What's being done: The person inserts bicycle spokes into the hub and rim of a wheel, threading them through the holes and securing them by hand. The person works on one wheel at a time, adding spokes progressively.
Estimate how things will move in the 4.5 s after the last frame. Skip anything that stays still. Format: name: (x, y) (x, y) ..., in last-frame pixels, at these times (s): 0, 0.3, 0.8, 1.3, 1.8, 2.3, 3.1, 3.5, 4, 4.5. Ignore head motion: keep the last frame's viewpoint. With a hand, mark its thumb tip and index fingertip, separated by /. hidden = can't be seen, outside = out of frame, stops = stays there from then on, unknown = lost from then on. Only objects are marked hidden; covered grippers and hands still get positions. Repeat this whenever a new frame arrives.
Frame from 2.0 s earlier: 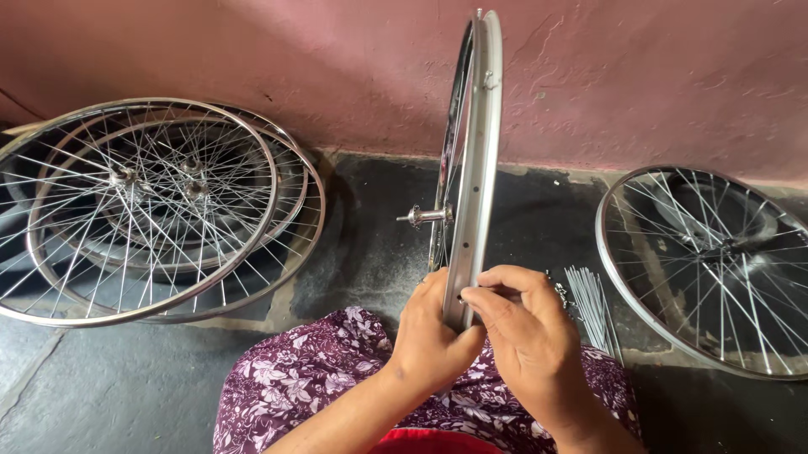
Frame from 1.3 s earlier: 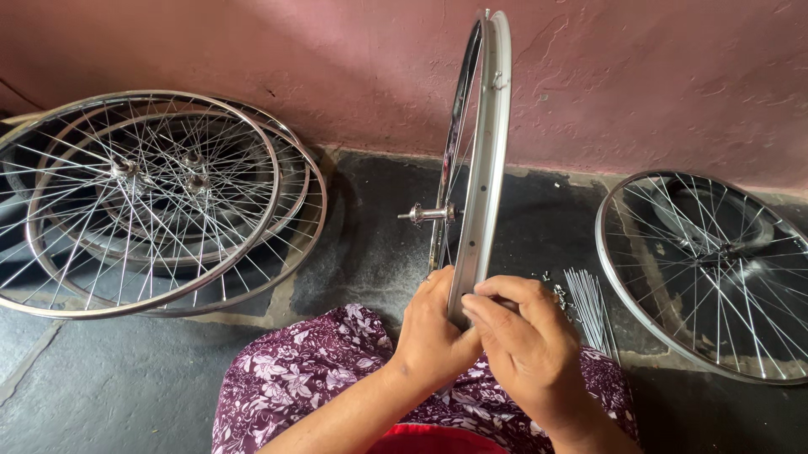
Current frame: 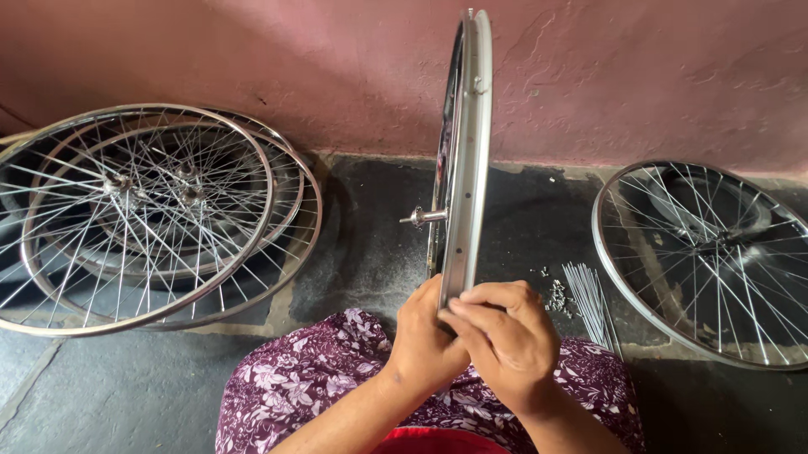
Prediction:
partly laced silver bicycle wheel: (460, 198) (458, 199) (453, 199) (451, 200) (424, 201) (431, 200) (432, 184) (439, 206) stops
thin steel spoke: hidden hidden hidden hidden hidden hidden (452, 246) (447, 267) (460, 239) (450, 246)
small metal spoke nipple: (453, 312) (450, 313) (446, 313) (419, 307) (397, 302) (415, 214) (440, 85) (468, 73) stops
left hand: (471, 315)/(467, 293) (471, 315)/(465, 295) (466, 314)/(462, 298) (466, 321)/(459, 305) (419, 321)/(422, 290) (428, 317)/(434, 284) (438, 273)/(423, 249) (451, 292)/(434, 286) (451, 293)/(430, 288) (435, 332)/(436, 278)
right hand: (445, 317)/(457, 304) (450, 320)/(453, 307) (435, 317)/(453, 308) (441, 327)/(445, 309) (453, 235)/(456, 233) (435, 237)/(442, 247) (458, 280)/(452, 287) (455, 275)/(447, 285) (439, 257)/(425, 261) (442, 269)/(425, 271)

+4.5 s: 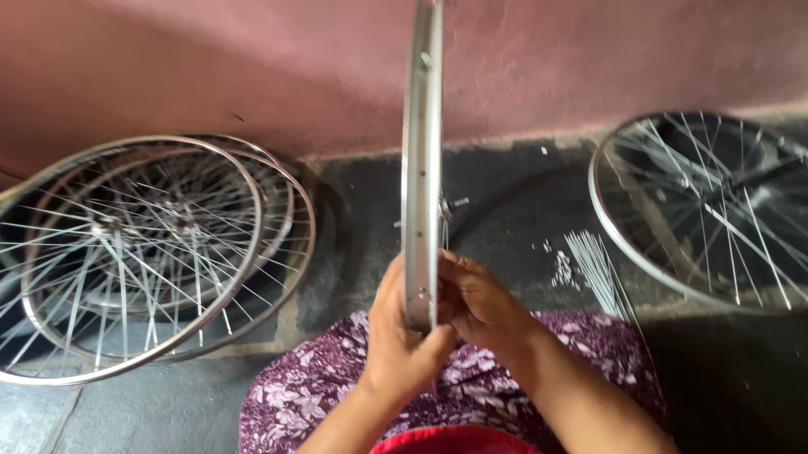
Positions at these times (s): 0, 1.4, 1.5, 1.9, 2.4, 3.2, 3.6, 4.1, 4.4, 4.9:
partly laced silver bicycle wheel: (424, 195) (396, 209) (405, 204) (423, 199) (429, 201) (439, 198) (438, 198) stops
small metal spoke nipple: (425, 61) (392, 54) (403, 55) (425, 57) (428, 67) (441, 68) (436, 68) (433, 76) stops
small metal spoke nipple: hidden hidden hidden (494, 248) (427, 306) (430, 308) (431, 310) stops
left hand: (440, 324)/(432, 270) (404, 361)/(406, 293) (416, 353)/(414, 284) (441, 323)/(437, 290) (456, 310)/(444, 270) (460, 315)/(452, 276) (464, 313)/(454, 282) (461, 319)/(452, 286) (463, 318)/(452, 290) (461, 319)/(450, 295)
right hand: (442, 258)/(426, 264) (536, 273)/(539, 273) (542, 271)/(544, 271) (495, 253)/(498, 239) (432, 309)/(432, 298) (433, 313)/(435, 299) (434, 316)/(427, 305) (417, 327)/(435, 304) (429, 318)/(432, 308) (414, 327)/(432, 307)

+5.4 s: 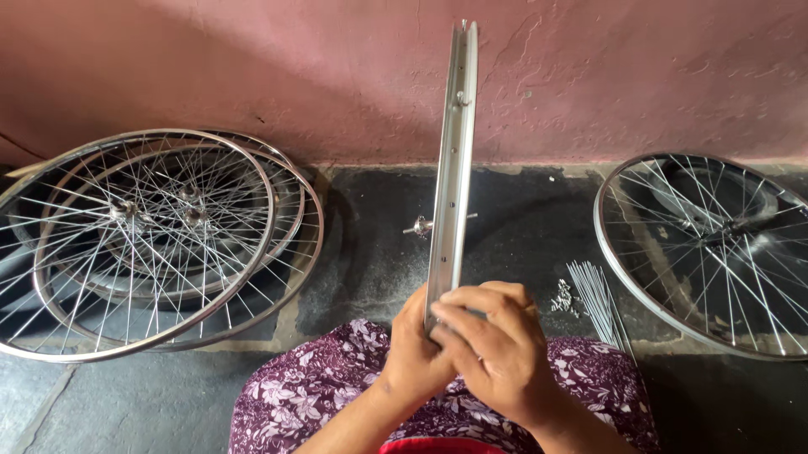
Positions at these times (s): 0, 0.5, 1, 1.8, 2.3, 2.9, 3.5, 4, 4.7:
partly laced silver bicycle wheel: (449, 212) (436, 207) (437, 203) (437, 205) (444, 184) (450, 215) (446, 214) (450, 215) (454, 213)
thin steel spoke: hidden hidden hidden (452, 228) (454, 257) (477, 285) (468, 236) hidden hidden
small metal spoke nipple: (462, 98) (439, 97) (449, 72) (451, 78) hidden hidden hidden hidden hidden
small metal spoke nipple: (425, 316) (411, 314) hidden hidden (440, 141) (467, 74) (464, 77) (470, 78) (476, 73)
left hand: (466, 326)/(459, 302) (428, 336)/(434, 293) (434, 300)/(439, 258) (438, 305)/(443, 270) (437, 285)/(424, 269) (471, 276)/(444, 262) (468, 288)/(443, 280) (474, 297)/(445, 288) (458, 324)/(444, 266)
right hand: (436, 331)/(440, 310) (473, 226)/(478, 229) (445, 247)/(451, 252) (448, 232)/(455, 241) (453, 261)/(442, 261) (479, 279)/(473, 288) (459, 237)/(449, 244) (457, 243)/(442, 244) (456, 253)/(437, 259)

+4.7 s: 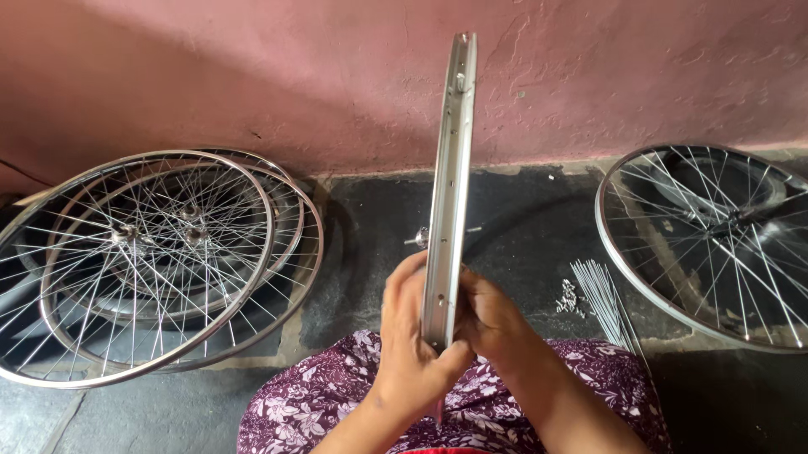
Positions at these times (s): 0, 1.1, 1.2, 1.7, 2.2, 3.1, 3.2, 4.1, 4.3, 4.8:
partly laced silver bicycle wheel: (447, 223) (407, 232) (408, 229) (431, 216) (451, 214) (455, 212) (454, 211) (454, 216) (451, 216) (443, 215)
small metal spoke nipple: (460, 82) hidden hidden (433, 80) (454, 85) (461, 82) (461, 84) (457, 90) (455, 90) (446, 92)
small metal spoke nipple: hidden hidden hidden (501, 282) (447, 296) (450, 299) (451, 299) hidden hidden hidden
left hand: (456, 335)/(438, 278) (412, 367)/(412, 321) (412, 366)/(412, 311) (449, 335)/(445, 304) (465, 327)/(460, 279) (469, 325)/(461, 290) (471, 319)/(459, 292) (471, 317)/(461, 287) (472, 317)/(463, 286) (465, 319)/(456, 293)
right hand: (455, 260)/(437, 267) (562, 312)/(564, 312) (560, 310)/(559, 310) (503, 287)/(498, 280) (451, 295)/(448, 283) (436, 334)/(468, 277) (449, 329)/(461, 284) (446, 318)/(438, 299) (431, 315)/(445, 301) (443, 322)/(437, 303)

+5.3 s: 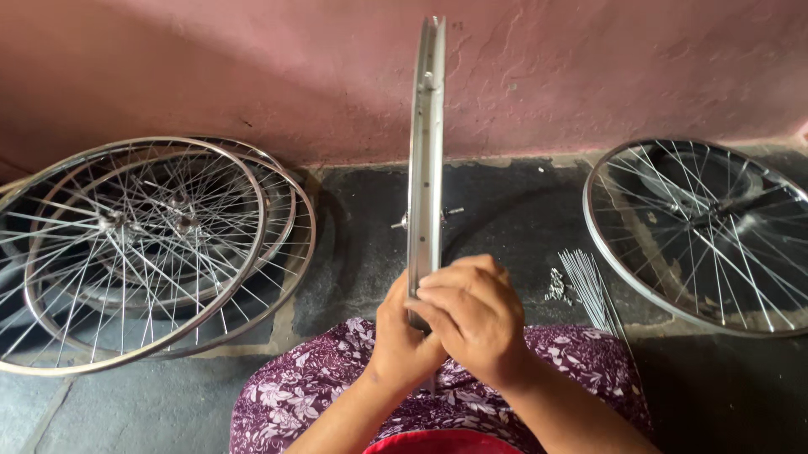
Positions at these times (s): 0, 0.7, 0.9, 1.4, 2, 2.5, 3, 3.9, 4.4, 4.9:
partly laced silver bicycle wheel: (425, 206) (418, 209) (419, 198) (430, 180) (469, 215) (473, 217) (453, 210) (391, 225) (375, 223) (396, 221)
thin steel spoke: hidden (435, 233) (439, 276) (449, 253) hidden hidden hidden (407, 260) (402, 263) hidden
small metal spoke nipple: (428, 82) (412, 90) hidden hidden hidden hidden hidden hidden hidden hidden
small metal spoke nipple: hidden (403, 312) (411, 248) (427, 120) hidden hidden (477, 81) hidden hidden hidden
left hand: (450, 313)/(440, 284) (425, 332)/(427, 291) (417, 277)/(410, 223) (435, 285)/(422, 271) (485, 306)/(460, 279) (478, 308)/(443, 296) (449, 317)/(426, 269) (387, 355)/(382, 335) (379, 370)/(368, 358) (414, 343)/(405, 291)
right hand: (412, 304)/(427, 293) (432, 231)/(442, 242) (433, 245)/(440, 254) (447, 262)/(437, 265) (481, 276)/(464, 272) (471, 256)/(456, 262) (442, 259)/(428, 262) (562, 318)/(565, 313) (556, 326)/(560, 319) (521, 282)/(522, 281)

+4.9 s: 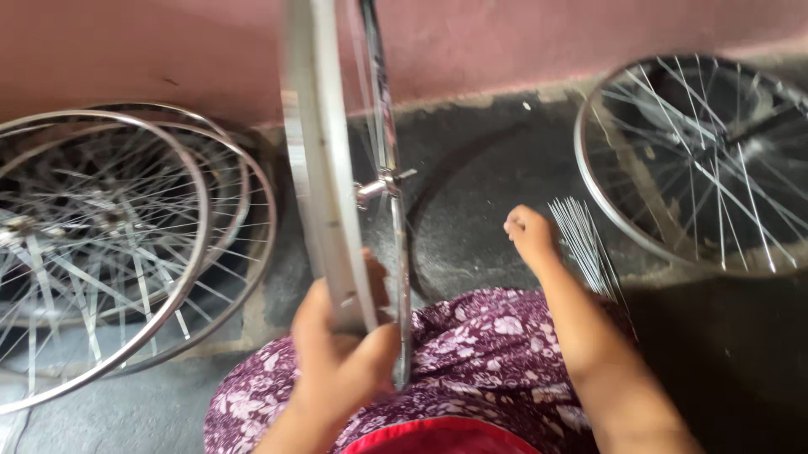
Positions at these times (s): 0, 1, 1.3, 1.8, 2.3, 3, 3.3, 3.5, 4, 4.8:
partly laced silver bicycle wheel: (353, 187) (392, 165) (394, 163) (397, 161) (395, 162) (396, 158) (387, 162) (386, 163) (360, 167) (369, 135)
small metal spoke nipple: hidden outside outside outside outside outside outside outside (320, 4) hidden
small metal spoke nipple: (515, 223) (402, 259) (404, 260) (407, 262) (409, 263) (405, 267) (400, 273) (396, 278) (360, 276) (350, 87)
left hand: (389, 324)/(373, 267) (436, 266)/(426, 234) (444, 259)/(431, 237) (446, 259)/(432, 237) (443, 261)/(432, 240) (443, 264)/(432, 242) (435, 275)/(422, 251) (435, 280)/(421, 249) (397, 294)/(390, 263) (389, 214)/(359, 178)
right hand: (508, 225)/(509, 224) (407, 257)/(398, 247) (414, 265)/(411, 257) (407, 267)/(410, 251) (400, 272)/(418, 252) (399, 271)/(412, 259) (398, 282)/(400, 269) (390, 286)/(402, 268) (467, 153)/(466, 154) (419, 225)/(412, 216)

